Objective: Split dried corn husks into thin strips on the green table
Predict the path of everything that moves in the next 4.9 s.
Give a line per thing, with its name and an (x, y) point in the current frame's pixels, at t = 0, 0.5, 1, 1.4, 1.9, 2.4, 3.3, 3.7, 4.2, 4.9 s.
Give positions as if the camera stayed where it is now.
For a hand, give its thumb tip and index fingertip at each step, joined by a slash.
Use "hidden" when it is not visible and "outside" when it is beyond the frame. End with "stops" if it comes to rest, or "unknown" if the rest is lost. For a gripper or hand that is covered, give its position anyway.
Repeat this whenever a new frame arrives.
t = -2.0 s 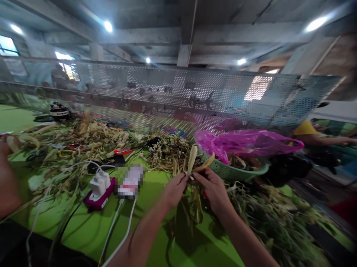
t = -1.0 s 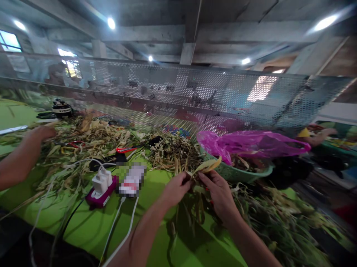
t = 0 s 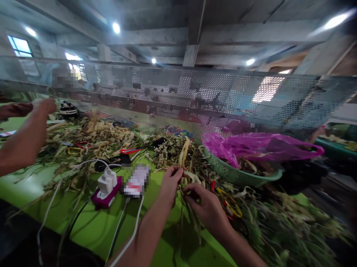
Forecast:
bunch of dried corn husks: (183, 176) (193, 177) (196, 178) (197, 176) (188, 171) (191, 172) (194, 173) (194, 178) (188, 181) (192, 177)
left hand: (184, 169)/(184, 170) (193, 176)/(191, 177) (198, 184)/(199, 184) unknown
right hand: (187, 195)/(184, 192) (198, 178)/(197, 173) (198, 175)/(196, 174) (196, 170)/(194, 171) (191, 166)/(189, 171) (196, 167)/(192, 170) (199, 168)/(198, 166) (198, 173)/(193, 168) (190, 182)/(181, 180) (197, 170)/(195, 165)

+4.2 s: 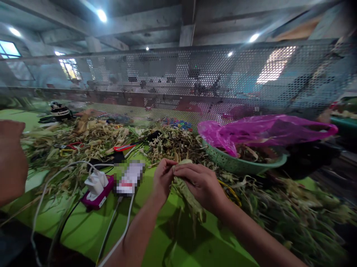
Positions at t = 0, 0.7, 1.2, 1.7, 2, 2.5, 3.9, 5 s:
bunch of dried corn husks: (180, 177) (184, 172) (180, 170) (177, 171) (184, 176) (172, 170) (181, 180) (183, 183)
left hand: (179, 166)/(176, 166) (187, 170)/(184, 168) (180, 165)/(177, 164) (177, 164)/(175, 164) (193, 173)/(187, 173) (167, 158)/(165, 157) (184, 169)/(181, 167) (180, 176)/(186, 170)
right hand: (181, 177)/(172, 176) (188, 164)/(187, 159) (188, 162)/(188, 161) (181, 170)/(185, 177) (187, 162)/(189, 172) (183, 191)/(182, 190) (194, 185)/(190, 181) (196, 181)/(195, 177)

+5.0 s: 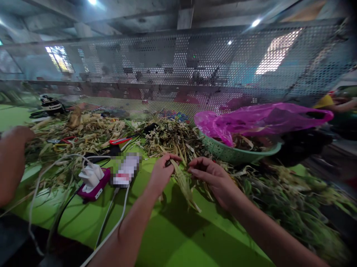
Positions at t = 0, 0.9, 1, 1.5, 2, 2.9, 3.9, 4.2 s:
bunch of dried corn husks: (179, 172) (186, 169) (186, 169) (185, 176) (182, 179) (188, 168) stops
left hand: (175, 166)/(181, 160) (180, 164)/(180, 160) (181, 166)/(181, 162) (185, 163)/(182, 162) (183, 162)/(180, 160) (193, 166)/(188, 159) (185, 167)/(183, 164) (183, 170)/(182, 166)
right hand: (191, 170)/(190, 166) (199, 165)/(196, 162) (201, 168)/(195, 169) (197, 175)/(183, 171) (193, 179)/(179, 174) (192, 169)/(190, 169) (191, 171)/(189, 166) (193, 172)/(191, 166)

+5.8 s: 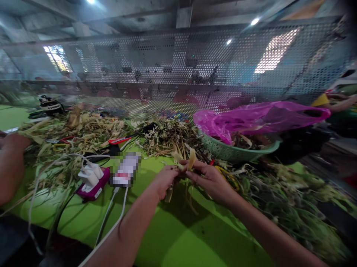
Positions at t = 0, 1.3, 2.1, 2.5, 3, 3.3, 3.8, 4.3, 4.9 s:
bunch of dried corn husks: (185, 168) (184, 174) (184, 183) (183, 168) (181, 169) (179, 170) (175, 168) (175, 166) (176, 164)
left hand: (187, 170)/(187, 171) (188, 180)/(189, 178) (187, 183)/(182, 188) (191, 168)/(185, 169) (196, 172)/(187, 169) (187, 166)/(182, 167) (179, 160)/(176, 163) (179, 159)/(174, 162) (177, 159)/(172, 160)
right hand: (187, 172)/(181, 171) (187, 171)/(186, 171) (189, 178)/(180, 177) (191, 170)/(185, 164) (189, 169)/(178, 162) (184, 176)/(173, 166) (174, 188)/(174, 187) (175, 188)/(170, 190) (176, 177)/(176, 176)

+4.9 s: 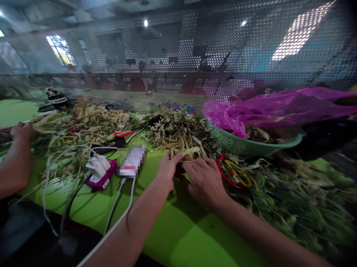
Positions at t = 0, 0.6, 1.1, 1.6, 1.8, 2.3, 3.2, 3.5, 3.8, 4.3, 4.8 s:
bunch of dried corn husks: (185, 158) (188, 158) (186, 158) (191, 158) (191, 160) (192, 160) (200, 161) (200, 163) (206, 168) (204, 163) (206, 162)
left hand: (186, 152)/(180, 153) (195, 158)/(191, 151) (190, 153)/(186, 149) (192, 156)/(190, 152) (189, 155)/(190, 152) (189, 155)/(189, 150) (203, 161)/(201, 162) (204, 165)/(203, 169) (210, 174)/(209, 180) (204, 163)/(206, 166) (211, 169)/(206, 170)
right hand: (184, 171)/(184, 170) (192, 168)/(192, 167) (189, 185)/(189, 185) (201, 160)/(201, 157) (196, 165)/(197, 160) (200, 164)/(200, 166) (204, 153)/(205, 159) (203, 156)/(202, 159) (204, 156)/(207, 159) (215, 148)/(216, 147) (205, 155)/(208, 158)

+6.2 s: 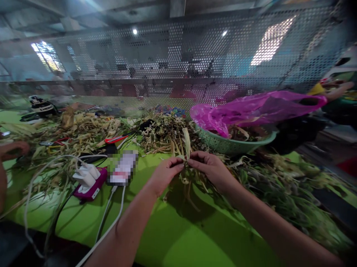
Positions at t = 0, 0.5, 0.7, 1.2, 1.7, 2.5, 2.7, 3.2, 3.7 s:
left hand: (189, 165)/(189, 162) (183, 164)/(187, 164) (187, 166)/(189, 166) (189, 167)/(188, 166) (185, 169)/(188, 169) (187, 162)/(183, 161) (186, 160)/(181, 163) (182, 158)/(179, 159) (182, 161)/(181, 160)
right hand: (188, 160)/(187, 160) (188, 159)/(187, 159) (189, 159)/(187, 156) (189, 161)/(191, 162) (190, 158)/(190, 160) (188, 161)/(188, 162) (186, 162)/(187, 165) (188, 159)/(188, 156) (185, 167)/(186, 169)

